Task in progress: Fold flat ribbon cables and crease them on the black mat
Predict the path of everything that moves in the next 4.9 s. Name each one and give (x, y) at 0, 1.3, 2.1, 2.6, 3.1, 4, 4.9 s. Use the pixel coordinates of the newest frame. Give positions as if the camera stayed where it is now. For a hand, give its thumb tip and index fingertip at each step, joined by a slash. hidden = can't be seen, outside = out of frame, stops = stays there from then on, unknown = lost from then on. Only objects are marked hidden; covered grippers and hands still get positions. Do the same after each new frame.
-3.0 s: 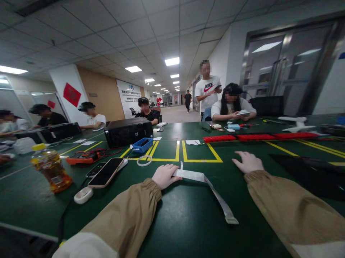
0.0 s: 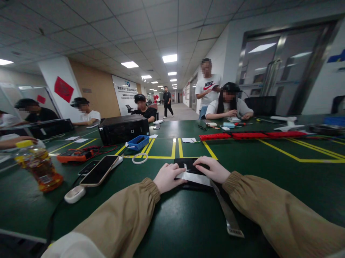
silver flat ribbon cable: (204, 181) (196, 181) (196, 181) (202, 183) stops
right hand: (196, 165)/(193, 166) (186, 169)/(183, 165) (188, 168)/(183, 165) (190, 167)/(185, 168) (192, 170)/(184, 166) (191, 175)/(185, 166) (192, 170)/(186, 165)

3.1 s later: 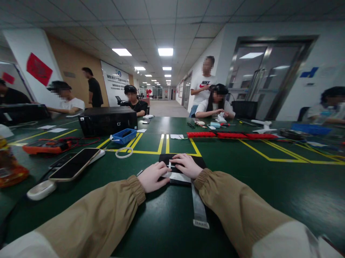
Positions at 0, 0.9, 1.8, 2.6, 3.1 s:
left hand: (169, 180)/(172, 172) (171, 178)/(171, 174) (171, 181)/(166, 183) (176, 192)/(167, 192) (174, 190)/(166, 190)
right hand: (176, 165)/(169, 162) (175, 170)/(169, 161) (176, 166)/(171, 161) (182, 160)/(183, 158) (183, 159)/(184, 157)

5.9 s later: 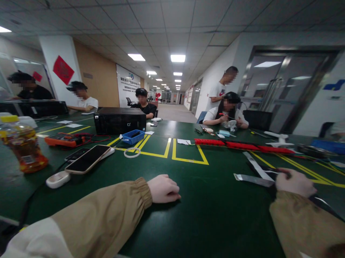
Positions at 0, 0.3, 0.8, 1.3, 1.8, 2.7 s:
left hand: (179, 197)/(171, 195) (171, 180)/(163, 181) (170, 181)/(163, 181) stops
right hand: (280, 171)/(275, 168) (187, 176)/(184, 179) (163, 205)/(155, 204) (162, 206)/(155, 205) (168, 197)/(162, 195) (225, 165)/(223, 165)

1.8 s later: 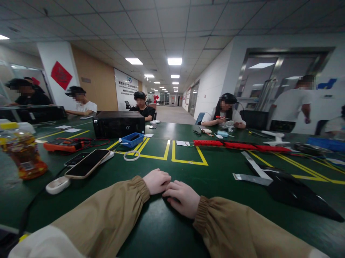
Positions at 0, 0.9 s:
right hand: (169, 200)/(163, 198) (224, 165)/(223, 165)

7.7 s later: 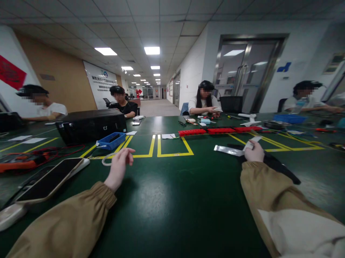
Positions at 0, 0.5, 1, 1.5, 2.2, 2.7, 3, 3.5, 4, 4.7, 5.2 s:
silver flat ribbon cable: (240, 153) (219, 145) (193, 135) (161, 162) (166, 151) (165, 155) (166, 156) (166, 156) (167, 156) (163, 153) (163, 153)
left hand: (130, 148)/(134, 151) (150, 164)/(153, 172) (152, 166)/(154, 168) (135, 153)/(142, 168) (134, 152)/(141, 164) (136, 154)/(139, 167) (134, 152)/(138, 165) (118, 149)/(139, 159) (141, 158)/(142, 164) (135, 154)/(133, 160) (135, 154)/(133, 160)

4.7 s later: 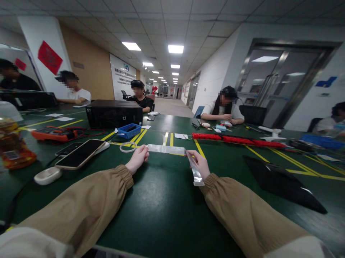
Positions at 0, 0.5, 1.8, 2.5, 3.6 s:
silver flat ribbon cable: (177, 150) (177, 151) (176, 156) (178, 167) (179, 167)
black mat: (283, 183) (283, 183) (283, 183) (283, 183) (274, 172)
left hand: (152, 146)/(148, 152) (151, 147)/(148, 152) (156, 158)/(159, 151) (162, 169)/(166, 157) (163, 167)/(168, 153)
right hand: (187, 156)/(185, 154) (188, 154)/(186, 157) (182, 159)/(182, 161) (225, 160)/(229, 155) (244, 164)/(262, 162)

